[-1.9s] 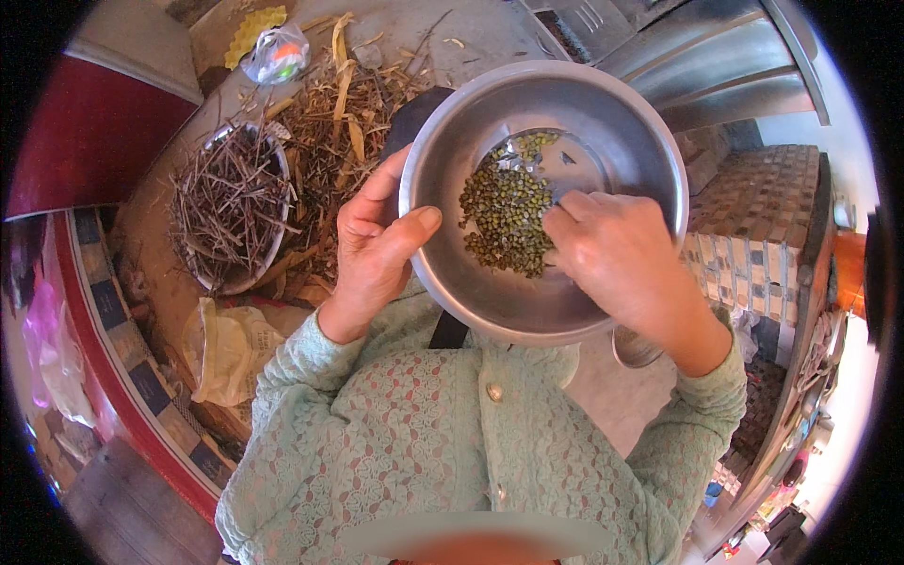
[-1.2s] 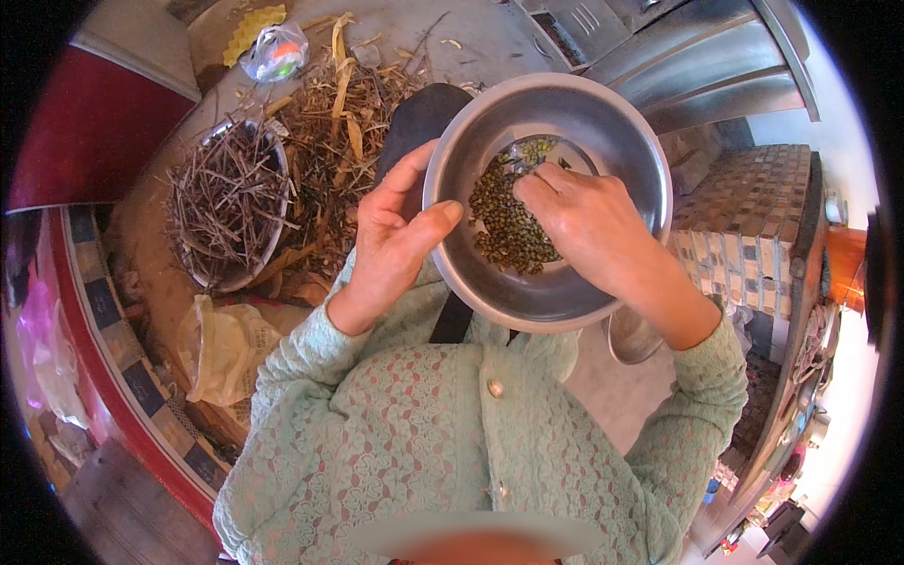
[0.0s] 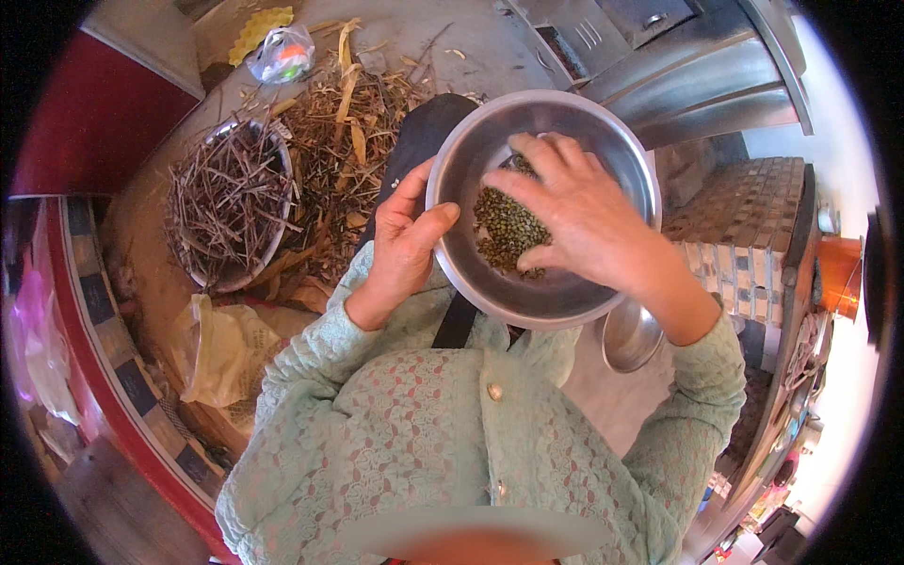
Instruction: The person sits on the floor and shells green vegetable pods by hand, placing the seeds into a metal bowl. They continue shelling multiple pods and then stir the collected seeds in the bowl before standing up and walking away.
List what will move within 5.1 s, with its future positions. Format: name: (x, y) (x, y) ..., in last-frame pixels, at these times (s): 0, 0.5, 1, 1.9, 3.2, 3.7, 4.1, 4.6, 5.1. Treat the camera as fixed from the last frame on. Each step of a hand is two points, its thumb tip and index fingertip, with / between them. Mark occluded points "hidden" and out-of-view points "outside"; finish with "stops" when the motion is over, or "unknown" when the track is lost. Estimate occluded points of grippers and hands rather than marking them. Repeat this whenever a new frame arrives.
steel bowl of green beans: (544, 210) (540, 211) (548, 219) (552, 226) (555, 228) (552, 225) (558, 228) (565, 230) (568, 235)
left hand: (453, 208)/(451, 158) (448, 210)/(444, 157) (446, 221)/(446, 164) (452, 225)/(450, 166) (465, 229)/(461, 173) (460, 223)/(457, 170) (468, 227)/(464, 174) (481, 221)/(480, 173) (482, 214)/(491, 172)
right hand: (529, 230)/(505, 185) (566, 203)/(553, 194) (590, 202)/(580, 183) (567, 234)/(558, 226) (526, 267)/(528, 260) (584, 209)/(579, 206) (594, 209)/(590, 209) (619, 191)/(610, 195) (601, 214)/(601, 211)

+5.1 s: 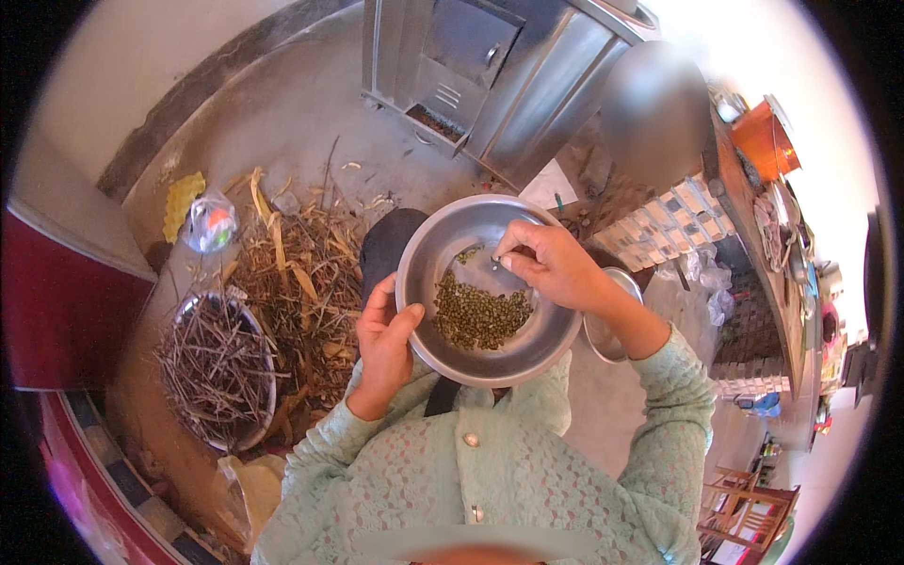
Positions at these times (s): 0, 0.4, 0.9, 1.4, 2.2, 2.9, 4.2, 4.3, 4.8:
steel bowl of green beans: (490, 290) (511, 291) (556, 261) (552, 269) (557, 237) (559, 235) (554, 236) (554, 237) (560, 242)
left hand: (418, 308)/(410, 272) (446, 293)/(443, 261) (508, 245)/(510, 219) (514, 241)/(518, 225) (514, 218)/(515, 200) (517, 218)/(518, 199) (512, 221)/(514, 204) (512, 220)/(514, 203) (518, 225)/(519, 205)
right hand: (506, 260)/(505, 258) (509, 277)/(513, 268) (553, 253)/(554, 250) (561, 262)/(564, 261) (599, 233)/(599, 232) (591, 230)/(591, 228) (582, 226)/(585, 223) (591, 218)/(593, 218) (533, 186)/(529, 166)

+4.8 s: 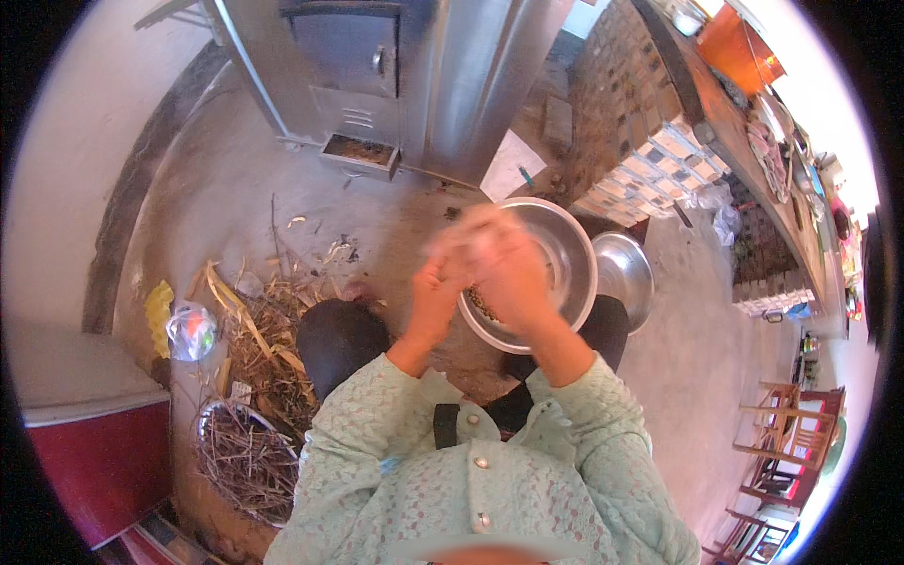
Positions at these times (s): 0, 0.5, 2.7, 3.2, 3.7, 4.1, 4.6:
steel bowl of green beans: (525, 274) (522, 280) (481, 270) (469, 277) (461, 296) (480, 308) (597, 265)
right hand: (459, 265)/(448, 233) (568, 262)/(562, 246) (519, 290)/(514, 280) (506, 298)/(504, 289) (498, 317)/(498, 310) (522, 330)/(523, 320) (624, 311)/(617, 305)

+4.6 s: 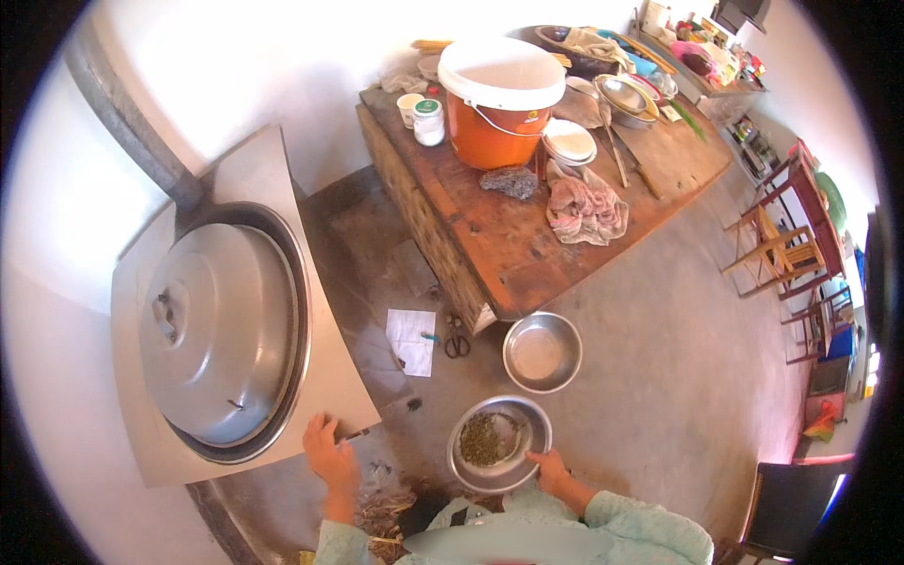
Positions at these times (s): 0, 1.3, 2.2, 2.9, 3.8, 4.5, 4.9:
steel bowl of green beans: (499, 444) (526, 414) (666, 403) (770, 375) (802, 407) (826, 387) (825, 373)
left hand: (347, 440)/(328, 418) (350, 399)/(320, 369) (387, 351)/(353, 337) (605, 331)/(597, 330) (755, 298)/(754, 293) (814, 264)/(817, 255) (805, 251)/(803, 241)
right hand: (524, 459)/(523, 450) (559, 423)/(553, 413) (672, 424)/(666, 418) (771, 397)/(767, 393) (801, 421)/(798, 416) (825, 396)/(823, 392) (825, 382)/(821, 380)

